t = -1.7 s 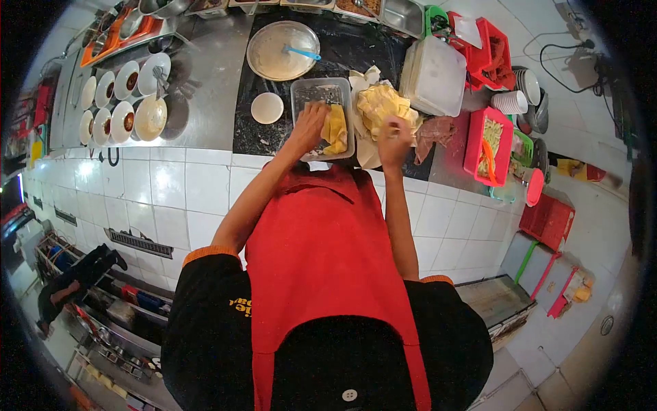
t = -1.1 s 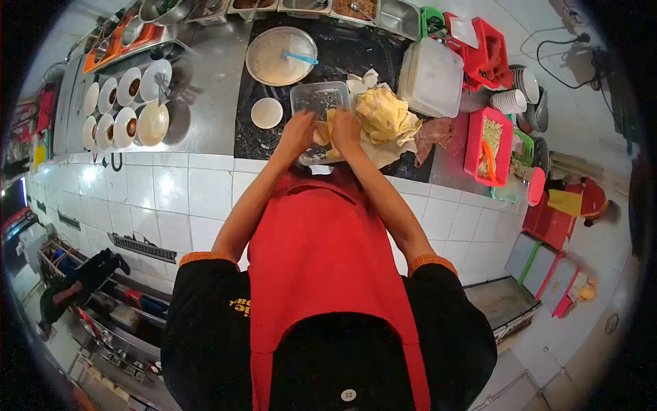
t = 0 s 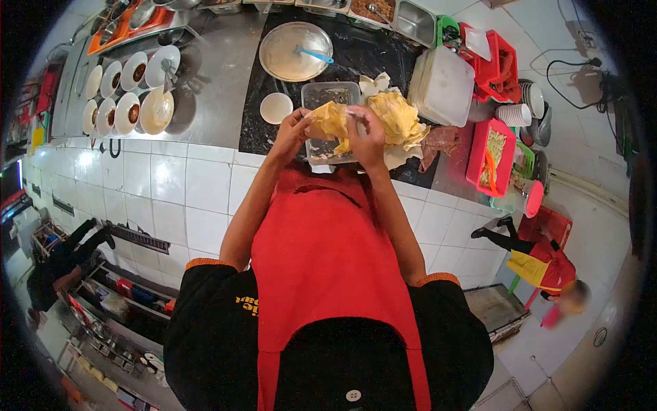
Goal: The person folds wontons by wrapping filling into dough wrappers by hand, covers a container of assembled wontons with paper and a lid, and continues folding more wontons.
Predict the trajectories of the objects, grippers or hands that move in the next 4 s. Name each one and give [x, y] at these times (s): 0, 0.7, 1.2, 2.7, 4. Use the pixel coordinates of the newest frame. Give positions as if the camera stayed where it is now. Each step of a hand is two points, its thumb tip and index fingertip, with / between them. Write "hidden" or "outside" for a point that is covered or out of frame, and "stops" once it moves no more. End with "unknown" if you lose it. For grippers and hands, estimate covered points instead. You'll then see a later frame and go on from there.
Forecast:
stack of yellow wonton wrappers: [326, 120] [309, 109] [332, 120] [270, 114] [316, 131]
left hand: [312, 113]/[314, 114] [310, 115]/[307, 112] [314, 114]/[314, 111] [239, 100]/[273, 74] [322, 128]/[321, 127]
right hand: [345, 118]/[346, 109] [351, 116]/[357, 110] [349, 116]/[352, 103] [345, 134]/[349, 126] [327, 134]/[332, 118]

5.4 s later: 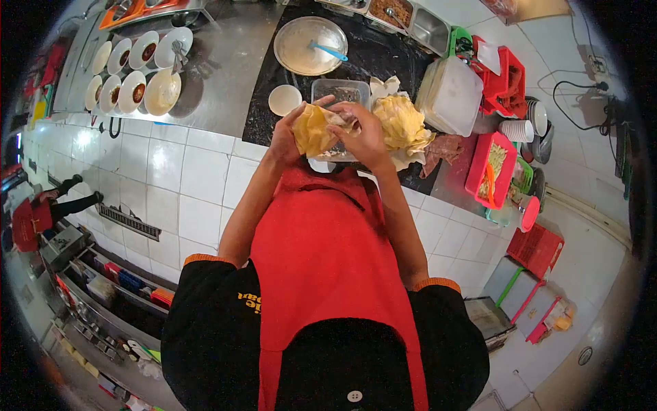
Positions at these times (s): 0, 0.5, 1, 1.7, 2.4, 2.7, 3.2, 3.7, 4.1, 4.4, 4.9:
stack of yellow wonton wrappers: [313, 129] [314, 130] [315, 140] [308, 134] [311, 147] [333, 157] [321, 178] [335, 189] [332, 172] [347, 154] [350, 151]
loose yellow wonton wrapper: hidden hidden hidden hidden hidden hidden [355, 134] [356, 144] [359, 128] [389, 135] hidden
left hand: [305, 100]/[334, 95] [312, 107]/[332, 102] [301, 97]/[330, 98] [303, 102]/[328, 104] [297, 108]/[329, 114] [316, 130]/[335, 121] [296, 166]/[311, 142] [307, 179]/[317, 157] [308, 156]/[320, 138] [328, 134]/[342, 121] [329, 139]/[340, 124]
right hand: [331, 123]/[338, 105] [340, 119]/[343, 109] [324, 135]/[326, 120] [322, 130]/[323, 118] [326, 138]/[325, 125] [335, 137]/[332, 123] [355, 130]/[352, 121] [351, 121]/[345, 115] [362, 109]/[357, 95] [375, 108]/[371, 91] [373, 142]/[368, 130]

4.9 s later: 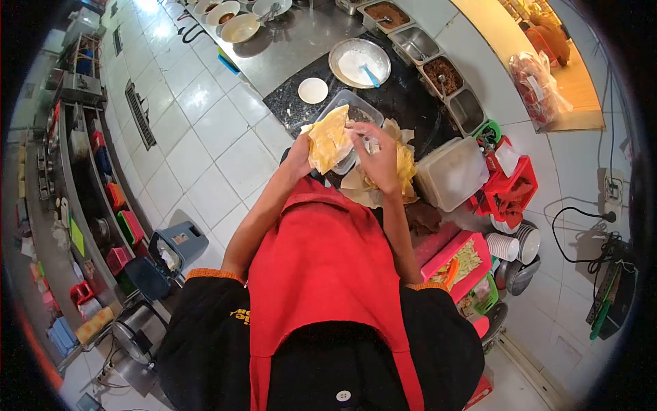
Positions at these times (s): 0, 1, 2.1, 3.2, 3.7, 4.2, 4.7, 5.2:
stack of yellow wonton wrappers: [328, 141] [330, 152] [334, 163] [324, 150] [323, 153] [319, 150] [336, 150] [334, 143]
small bunch of yellow wonton wrappers: hidden hidden hidden [386, 150] [389, 145] [393, 140] [400, 115] hidden
left hand: [321, 125]/[337, 121] [323, 129]/[340, 130] [321, 131]/[344, 131] [315, 128]/[335, 120] [314, 131]/[333, 125] [307, 130]/[332, 124] [324, 120]/[355, 128] [312, 115]/[339, 117]
right hand: [349, 137]/[351, 125] [357, 142]/[347, 127] [336, 147]/[334, 126] [388, 149]/[402, 143] [379, 146]/[393, 134] [394, 143]/[405, 133] [405, 122]/[411, 106] [371, 135]/[357, 122]

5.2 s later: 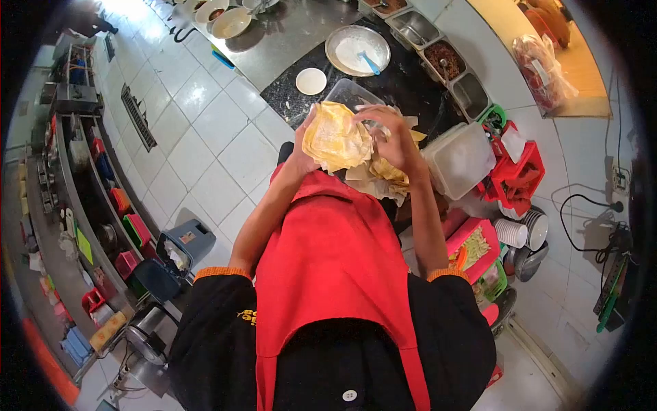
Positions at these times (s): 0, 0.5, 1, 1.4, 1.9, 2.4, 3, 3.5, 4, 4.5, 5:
stack of yellow wonton wrappers: [336, 137] [312, 134] [294, 135] [279, 129] [262, 135] [276, 122] [286, 122] [296, 126] [273, 134] [275, 131] [271, 121]
folded wonton: hidden hidden hidden hidden hidden hidden hidden hidden [351, 97] [339, 103] [337, 92]
left hand: [311, 108]/[340, 109] [313, 127]/[319, 115] [294, 120]/[296, 117] [275, 114]/[275, 113] [253, 117]/[254, 117] [274, 107]/[272, 107] [282, 106]/[277, 104] [298, 108]/[294, 103] [257, 118]/[272, 109] [258, 118]/[271, 100] [267, 111]/[277, 94]
right hand: [374, 127]/[359, 113] [332, 120]/[333, 105] [306, 116]/[305, 101] [308, 105]/[307, 93] [306, 95]/[312, 79] [289, 108]/[284, 87] [304, 111]/[305, 95] [306, 104]/[306, 88] [368, 89]/[369, 78] [347, 94]/[348, 87] [288, 105]/[288, 92]

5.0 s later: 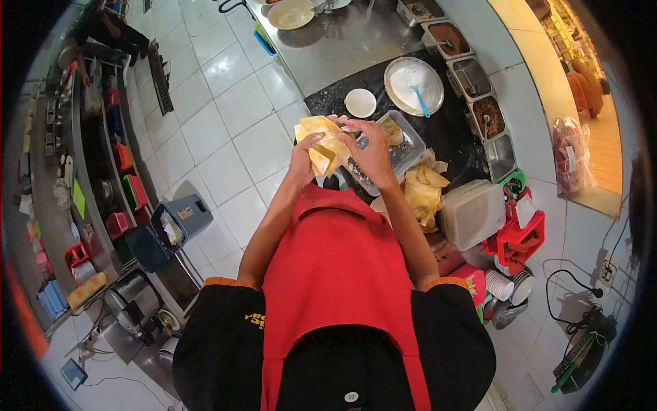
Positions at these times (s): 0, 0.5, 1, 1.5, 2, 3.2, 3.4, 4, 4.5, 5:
stack of yellow wonton wrappers: [322, 143] [323, 139] [332, 141] [349, 154] [317, 147] [318, 140] [321, 138] [341, 142] [362, 158] [320, 147]
left hand: [321, 131]/[333, 114] [333, 131]/[328, 124] [331, 122]/[331, 119] [350, 135]/[351, 132] [304, 128]/[318, 114] [317, 124]/[314, 122] [323, 124]/[318, 123] [342, 125]/[342, 124] [367, 144]/[363, 139] [311, 128]/[324, 114]
right hand: [345, 133]/[348, 120] [338, 134]/[336, 117] [358, 133]/[361, 121] [372, 139]/[373, 126] [392, 136]/[395, 126] [355, 115]/[364, 104] [353, 117]/[359, 105] [362, 139]/[365, 125] [381, 145]/[383, 130] [382, 143]/[384, 135]

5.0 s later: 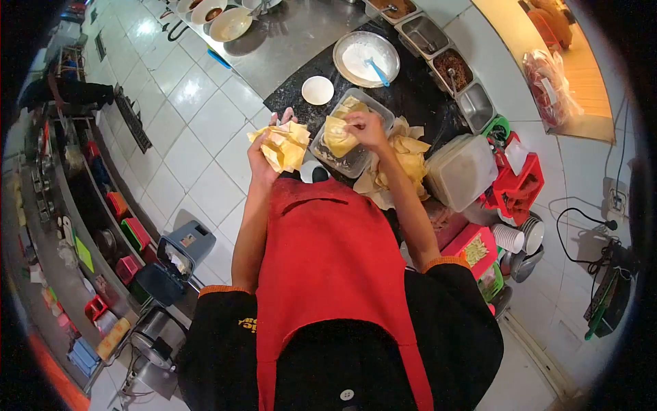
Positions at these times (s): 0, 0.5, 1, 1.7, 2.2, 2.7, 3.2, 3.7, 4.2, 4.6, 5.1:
stack of yellow wonton wrappers: [282, 145] [291, 142] [298, 138] [303, 141] [285, 150] [292, 150] [299, 145] [305, 141] [307, 144] [309, 151] [278, 151]
folded wonton: hidden hidden hidden [325, 138] [357, 131] [342, 132] hidden hidden hidden hidden [347, 125]
left hand: [267, 129]/[278, 112] [292, 126]/[298, 107] [305, 128]/[303, 124] [304, 124]/[303, 121] [266, 122]/[277, 118] [286, 135]/[293, 118] [292, 125]/[300, 113] [311, 131]/[309, 127] [302, 124]/[307, 122] [303, 127]/[308, 121] [256, 129]/[264, 118]
right hand: [347, 124]/[348, 115] [311, 134]/[313, 121] [313, 133]/[314, 116] [322, 125]/[322, 110] [360, 120]/[361, 109] [332, 127]/[336, 116] [312, 137]/[314, 125] [315, 136]/[312, 119] [324, 127]/[325, 112] [339, 124]/[338, 111] [334, 142]/[334, 134]

